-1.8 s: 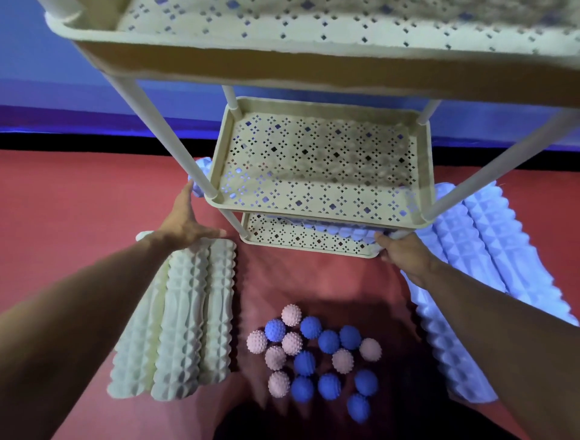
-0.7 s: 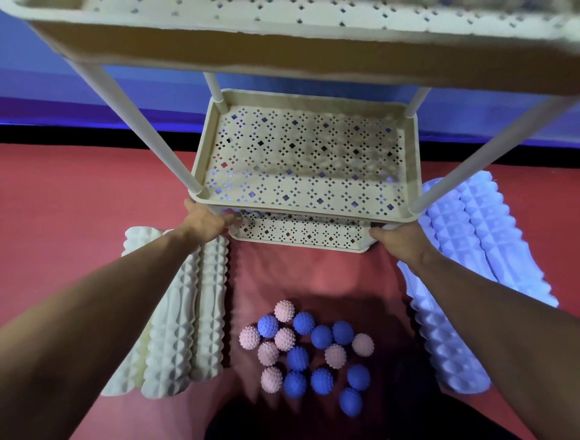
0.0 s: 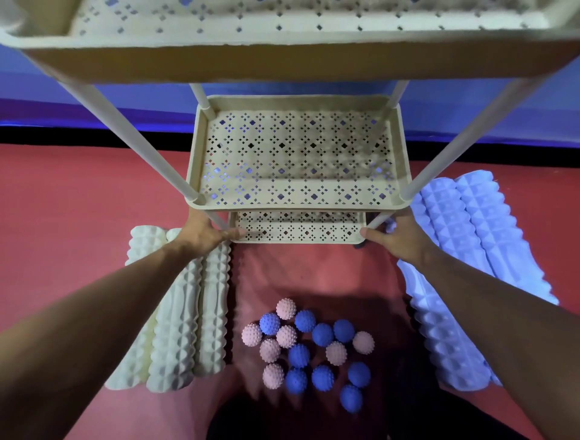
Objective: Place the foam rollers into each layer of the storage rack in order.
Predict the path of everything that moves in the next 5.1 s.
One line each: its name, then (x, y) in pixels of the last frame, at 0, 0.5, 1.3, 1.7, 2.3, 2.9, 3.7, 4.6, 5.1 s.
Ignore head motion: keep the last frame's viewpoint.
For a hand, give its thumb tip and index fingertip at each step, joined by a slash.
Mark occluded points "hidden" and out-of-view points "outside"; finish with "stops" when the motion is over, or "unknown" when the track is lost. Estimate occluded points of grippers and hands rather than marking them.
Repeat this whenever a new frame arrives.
blue foam roller: (299, 192) (300, 198) (300, 206) (300, 206) (300, 206) (300, 206) (300, 206) (300, 206) hidden
blue foam roller: (433, 299) (435, 279) (434, 277) (492, 353) hidden hidden hidden (348, 316) (325, 262)
left hand: (249, 232)/(232, 213) (292, 287)/(258, 273) (348, 295)/(320, 275) (380, 343)/(339, 311) outside unknown
right hand: (359, 237)/(370, 223) (412, 319)/(451, 297) (415, 309)/(464, 296) unknown

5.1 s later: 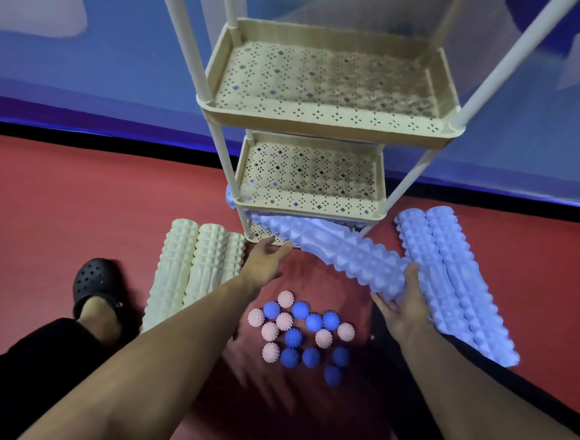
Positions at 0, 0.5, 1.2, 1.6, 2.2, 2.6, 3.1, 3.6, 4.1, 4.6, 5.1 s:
blue foam roller: (326, 245) (294, 227) (276, 222) (274, 219) (275, 221) (274, 218) (288, 219) (303, 221) (298, 218) stops
left hand: (291, 241)/(281, 239) (316, 235)/(316, 239) (323, 233)/(319, 232) (321, 229)/(305, 225) (277, 238)/(251, 224) (248, 221)/(189, 195) (253, 226)/(202, 193) (254, 214)/(224, 190) (273, 235)/(252, 226) (375, 291)/(360, 276) (380, 294)/(361, 280)
right hand: (410, 261)/(392, 268) (367, 243)/(352, 249) (338, 256)/(360, 229) (348, 235)/(356, 233) (349, 230)/(351, 233) (350, 230)/(352, 237) (350, 240)/(366, 221) (365, 235)/(384, 221) (380, 252)/(405, 238) (433, 313)/(445, 314) (422, 315)/(449, 307)

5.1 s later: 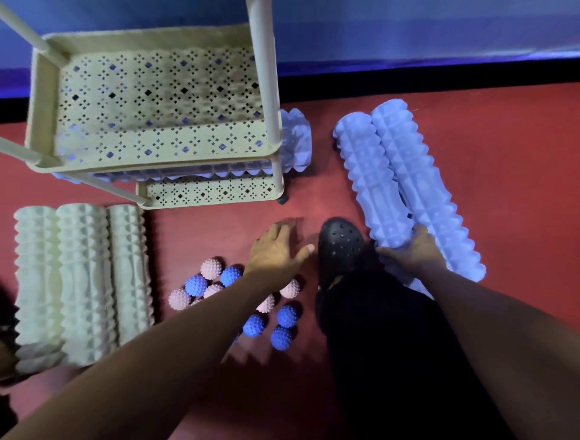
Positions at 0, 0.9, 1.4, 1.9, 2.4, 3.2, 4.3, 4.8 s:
blue foam roller: (381, 200) (414, 334) outside hidden outside (75, 195) (51, 101) (46, 57)
left hand: (311, 243)/(292, 227) (167, 371)/(128, 280) outside outside outside/(1, 416) (13, 236)/outside (23, 159)/outside (67, 157)/outside
right hand: (372, 251)/(406, 231) (355, 324)/(404, 305) outside unknown

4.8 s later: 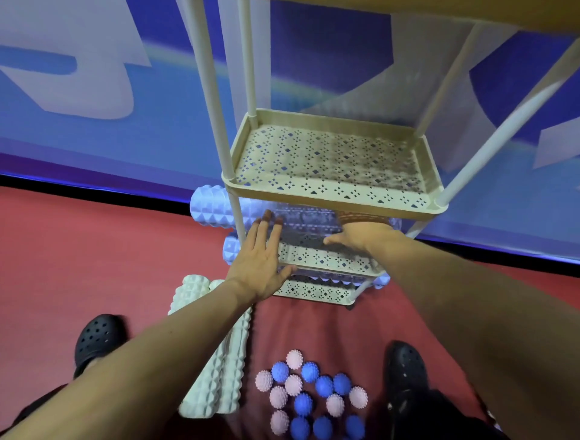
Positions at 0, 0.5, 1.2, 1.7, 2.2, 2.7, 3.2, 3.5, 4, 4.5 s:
blue foam roller: (297, 216) (312, 214) stops
blue foam roller: (457, 309) (457, 309) (457, 309) (448, 330) (446, 338) (440, 318) (417, 293) (417, 273) (394, 255) (356, 271)
left hand: (297, 264)/(275, 221) (303, 263)/(282, 227) (381, 317)/(363, 269) (431, 346)/(413, 309) (418, 346)/(401, 315) (420, 344)/(399, 309) (423, 403)/(383, 326) outside/(338, 347) outside/(280, 368) (250, 386)/(245, 293)
right hand: (324, 241)/(345, 246) (359, 232)/(362, 241) (426, 318)/(427, 292) (473, 363)/(495, 338) (458, 360)/(495, 364) (453, 338)/(486, 349) (430, 338)/(432, 353) (395, 353)/(366, 356) (332, 386)/(313, 367) (299, 353)/(306, 368)

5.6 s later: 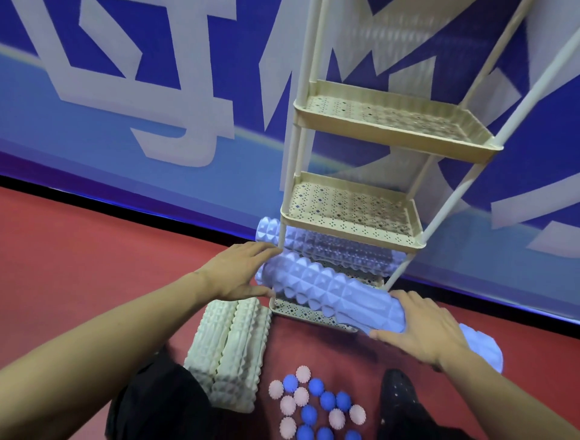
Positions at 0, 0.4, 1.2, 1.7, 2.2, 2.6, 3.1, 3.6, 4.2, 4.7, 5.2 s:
blue foam roller: (367, 307) (373, 285) (327, 254) (320, 257) (318, 258) (316, 255) (308, 250) (311, 245) (318, 247) (338, 254) (343, 251)
left hand: (276, 293)/(280, 249) (278, 276)/(268, 235) (286, 244)/(260, 203) (285, 245)/(266, 198) (283, 245)/(265, 202) (281, 242)/(254, 197) (276, 234)/(244, 191) (271, 235)/(235, 198) (277, 233)/(241, 202) (294, 245)/(262, 207) (272, 282)/(243, 252)
right hand: (369, 332)/(386, 295) (367, 302)/(394, 282) (322, 260)/(350, 269) (319, 261)/(345, 272) (362, 286)/(403, 286) (360, 286)/(403, 280) (353, 277)/(391, 271) (370, 260)/(408, 265) (374, 258)/(394, 256) (399, 271)/(426, 260) (359, 305)/(370, 311)

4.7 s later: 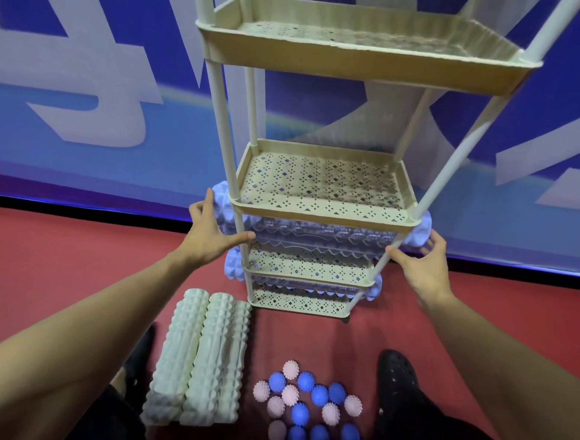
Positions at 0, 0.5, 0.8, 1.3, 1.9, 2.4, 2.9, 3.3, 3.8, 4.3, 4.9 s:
white foam roller: (178, 350) (178, 350) (178, 350) (176, 342) (176, 350) (157, 370) (130, 394) (176, 307) (194, 241) (188, 220) (221, 213)
white foam roller: (209, 354) (209, 354) (209, 354) (205, 349) (211, 347) (225, 355) (227, 375) (295, 326) (370, 191) (320, 143) (329, 153)
left hand: (253, 236)/(210, 190) (233, 283)/(195, 249) (209, 344)/(177, 332) (194, 350)/(166, 348) (194, 346)/(176, 355) (199, 359)/(194, 348) (193, 351)/(195, 332) (231, 292)/(219, 273) (227, 270)/(220, 232) (209, 256)/(217, 198) (231, 251)/(244, 195)
right hand: (388, 251)/(420, 233) (341, 299)/(357, 302) (267, 338)/(280, 315) (206, 350)/(226, 342) (195, 335)/(225, 342) (202, 342)/(234, 327) (200, 350)/(256, 324) (272, 294)/(314, 283) (343, 205)/(382, 190) (303, 167)/(316, 138) (315, 154)/(322, 130)

